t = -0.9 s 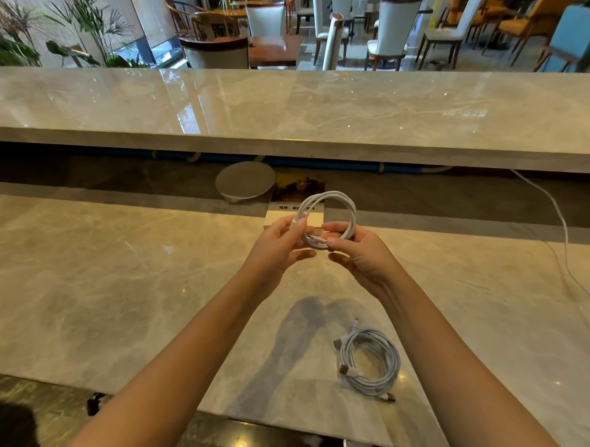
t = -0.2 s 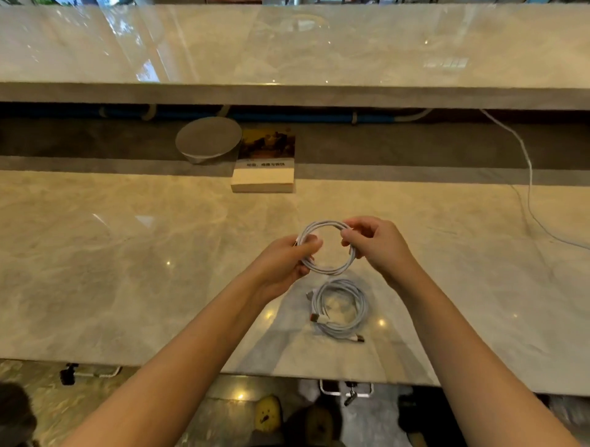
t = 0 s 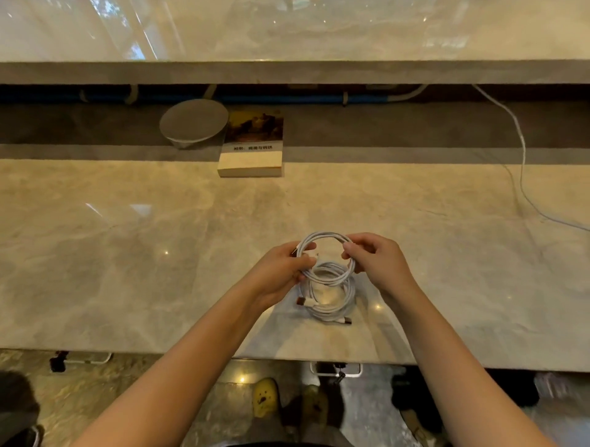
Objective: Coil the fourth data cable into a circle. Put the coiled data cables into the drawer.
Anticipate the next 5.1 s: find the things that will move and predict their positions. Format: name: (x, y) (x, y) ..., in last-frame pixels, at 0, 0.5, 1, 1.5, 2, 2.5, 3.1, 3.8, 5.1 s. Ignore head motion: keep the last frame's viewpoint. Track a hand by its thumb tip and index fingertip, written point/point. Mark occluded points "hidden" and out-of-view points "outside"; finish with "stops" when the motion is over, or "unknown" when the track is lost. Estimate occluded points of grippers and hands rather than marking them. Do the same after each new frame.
single coiled white data cable: (325, 258) (325, 291) (327, 285) (326, 277) hidden hidden hidden hidden hidden
bundle of coiled white data cables: (329, 293) (329, 293) (329, 292) (327, 282) (313, 269) (285, 274) (283, 336) (307, 347) (319, 395)
wooden drawer with white interior: hidden hidden hidden hidden hidden hidden (340, 362) (340, 362) (346, 393)
left hand: (314, 261)/(319, 250) (312, 286)/(317, 270) (311, 281)/(298, 267) (313, 272)/(292, 270) (304, 259)/(304, 254) (279, 262)/(282, 256) (280, 312)/(287, 307) (293, 314)/(295, 306) (303, 334)/(307, 330)
right hand: (345, 244)/(340, 242) (348, 273)/(345, 271) (352, 272)/(345, 281) (335, 269)/(333, 268) (325, 258)/(318, 259) (302, 260)/(296, 261) (306, 310)/(302, 308) (342, 391)/(343, 372) outside/(352, 445)

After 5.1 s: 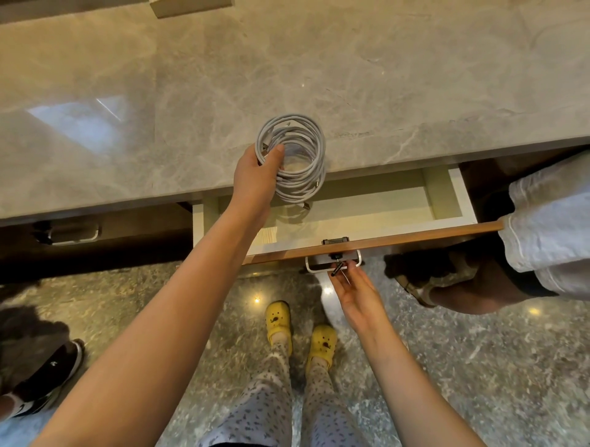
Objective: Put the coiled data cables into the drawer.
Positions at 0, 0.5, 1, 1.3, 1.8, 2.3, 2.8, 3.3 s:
bundle of coiled white data cables: (291, 158) (304, 175) (314, 227) (317, 238) (320, 238) (314, 222) (314, 222) hidden
wooden drawer with white interior: (334, 219) (338, 226) (340, 236) (342, 239) (342, 239) (336, 233) (333, 219) (328, 199)
left hand: (277, 145)/(283, 149) (283, 156)/(288, 154) (293, 206)/(299, 201) (308, 219)/(310, 216) (315, 230)/(304, 209) (298, 250)/(280, 218) (287, 242)/(281, 227) (256, 214)/(266, 207)
right hand: (347, 265)/(343, 260) (340, 244)/(338, 229) (342, 270)/(345, 257) (342, 276)/(348, 263) (343, 276)/(349, 265) (340, 258)/(345, 247) (387, 242)/(386, 234) (371, 206)/(369, 192)

